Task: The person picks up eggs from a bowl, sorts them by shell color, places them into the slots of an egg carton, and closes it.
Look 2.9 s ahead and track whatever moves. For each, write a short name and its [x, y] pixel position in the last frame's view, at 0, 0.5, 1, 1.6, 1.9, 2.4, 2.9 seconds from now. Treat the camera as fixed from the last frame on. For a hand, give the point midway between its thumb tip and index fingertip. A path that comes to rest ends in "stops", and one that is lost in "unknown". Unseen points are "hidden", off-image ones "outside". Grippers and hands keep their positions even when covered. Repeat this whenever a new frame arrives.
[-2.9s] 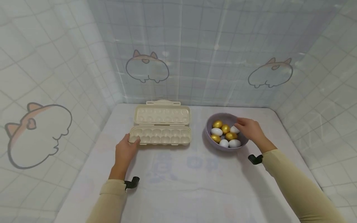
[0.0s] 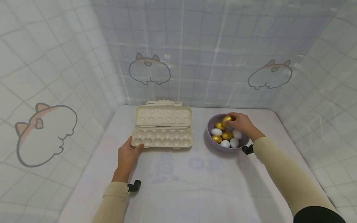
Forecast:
golden egg: [228, 121] [217, 116] [206, 112] [191, 113] [183, 114] [171, 116] [162, 119]
right hand: [222, 119] [212, 113] [201, 110] [185, 112] [177, 113] [165, 116] [155, 119]

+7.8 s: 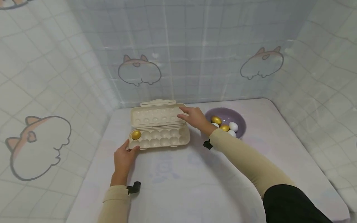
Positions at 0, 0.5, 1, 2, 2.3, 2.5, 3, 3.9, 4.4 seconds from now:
golden egg: [216, 120] [216, 120] [216, 120] [214, 119] [214, 119] [214, 119] [216, 117] [208, 110] [197, 110]
right hand: [173, 112] [191, 110] [210, 113] [211, 119] [210, 122] [209, 121] [211, 117] [202, 110] [192, 110]

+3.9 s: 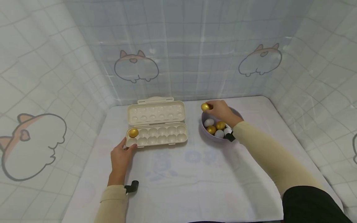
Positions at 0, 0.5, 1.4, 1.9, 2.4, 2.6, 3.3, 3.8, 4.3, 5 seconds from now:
golden egg: [206, 107] [195, 108] [185, 111] [180, 111] [176, 111] [174, 112] [164, 115] [157, 118] [150, 122] [143, 129]
right hand: [200, 107] [190, 108] [179, 111] [175, 111] [170, 112] [168, 113] [158, 117] [152, 120] [144, 124] [138, 133]

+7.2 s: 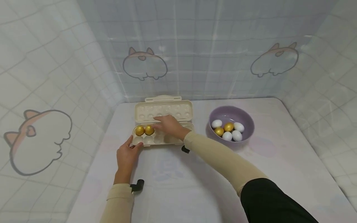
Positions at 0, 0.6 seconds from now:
right hand: [147, 123] [165, 113]

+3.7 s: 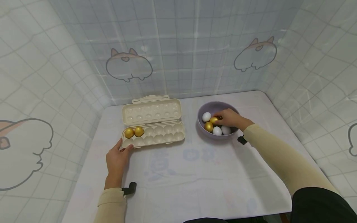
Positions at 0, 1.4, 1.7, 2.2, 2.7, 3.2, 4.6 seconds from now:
golden egg: [214, 120] [206, 108] [200, 108] [188, 109] [181, 111] [172, 112] [151, 125]
right hand: [210, 121] [202, 109] [194, 109] [184, 110] [176, 112] [167, 114] [146, 128]

